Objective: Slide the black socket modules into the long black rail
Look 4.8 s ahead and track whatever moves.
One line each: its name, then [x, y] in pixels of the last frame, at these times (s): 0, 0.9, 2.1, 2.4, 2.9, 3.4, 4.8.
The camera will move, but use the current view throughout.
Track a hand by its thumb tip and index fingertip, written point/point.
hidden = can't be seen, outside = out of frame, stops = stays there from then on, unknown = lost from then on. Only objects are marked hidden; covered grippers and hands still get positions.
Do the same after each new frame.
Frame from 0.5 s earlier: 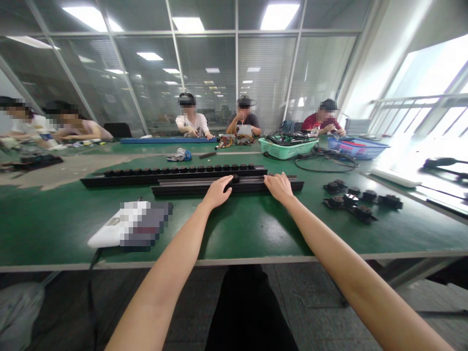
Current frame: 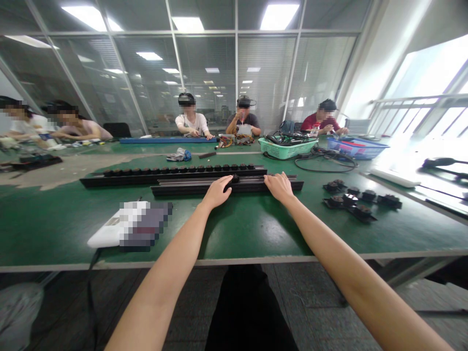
black socket module: [267, 179] [269, 179] [274, 179] [275, 179] stops
right hand: [266, 177]/[268, 182] [269, 177]/[271, 182] [274, 176]/[275, 182] [274, 175]/[275, 182] stops

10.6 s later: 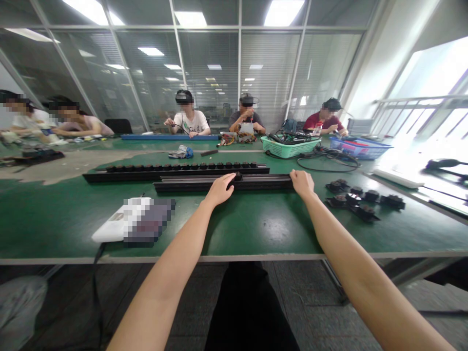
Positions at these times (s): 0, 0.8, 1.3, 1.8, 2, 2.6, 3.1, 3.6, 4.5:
right hand: [293, 171]/[291, 179] [295, 172]/[292, 178] [296, 172]/[294, 178] [297, 172]/[294, 178] [298, 172]/[295, 178] [299, 172]/[297, 178] [301, 172]/[299, 178] [306, 172]/[303, 178] [316, 177]/[322, 184]

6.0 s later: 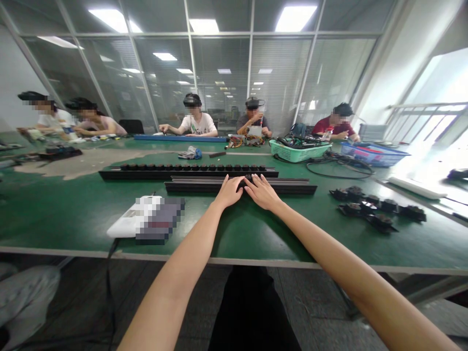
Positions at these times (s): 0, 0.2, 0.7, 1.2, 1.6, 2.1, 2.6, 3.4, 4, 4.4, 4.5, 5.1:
black socket module: [246, 180] [247, 181] [251, 181] [255, 179] [257, 179] [259, 179] [260, 178] [261, 179] [264, 178] stops
right hand: [246, 189]/[244, 178] [247, 189]/[245, 178] [249, 189]/[249, 178] [254, 186]/[251, 178] [257, 185]/[253, 178] [259, 185]/[254, 178] [259, 182]/[255, 178] [259, 183]/[256, 178] [260, 182]/[259, 180] [262, 181]/[262, 183] [262, 181]/[263, 184] [265, 179]/[266, 171]

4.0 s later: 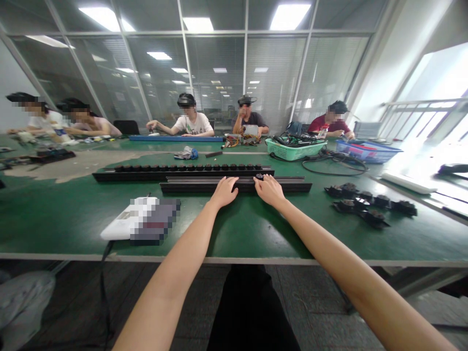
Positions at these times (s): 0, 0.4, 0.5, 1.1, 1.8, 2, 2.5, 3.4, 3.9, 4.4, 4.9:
black socket module: [260, 177] [261, 178] [261, 178] [263, 178] [264, 178] [265, 178] [266, 178] [268, 177] [270, 176] stops
right hand: [256, 181]/[255, 179] [257, 180]/[258, 182] [258, 180]/[259, 183] [260, 178]/[262, 170] [262, 178]/[263, 178] [263, 178]/[263, 178] [265, 177]/[265, 180] [267, 177]/[267, 180] [269, 177]/[269, 180] stops

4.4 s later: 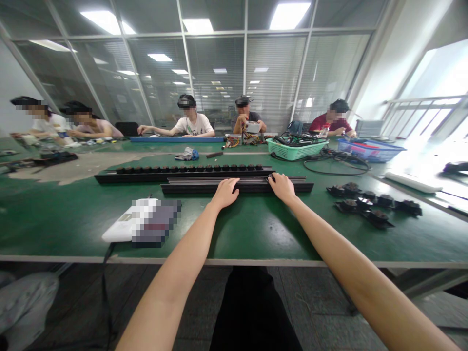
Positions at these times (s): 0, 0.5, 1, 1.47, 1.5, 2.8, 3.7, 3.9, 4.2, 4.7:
black socket module: [271, 176] [274, 178] [275, 178] [277, 178] [277, 178] [281, 178] stops
right hand: [270, 178]/[270, 180] [272, 178]/[272, 180] [274, 178]/[275, 179] [275, 178]/[275, 179] [275, 178]/[275, 179] [279, 177]/[279, 180] stops

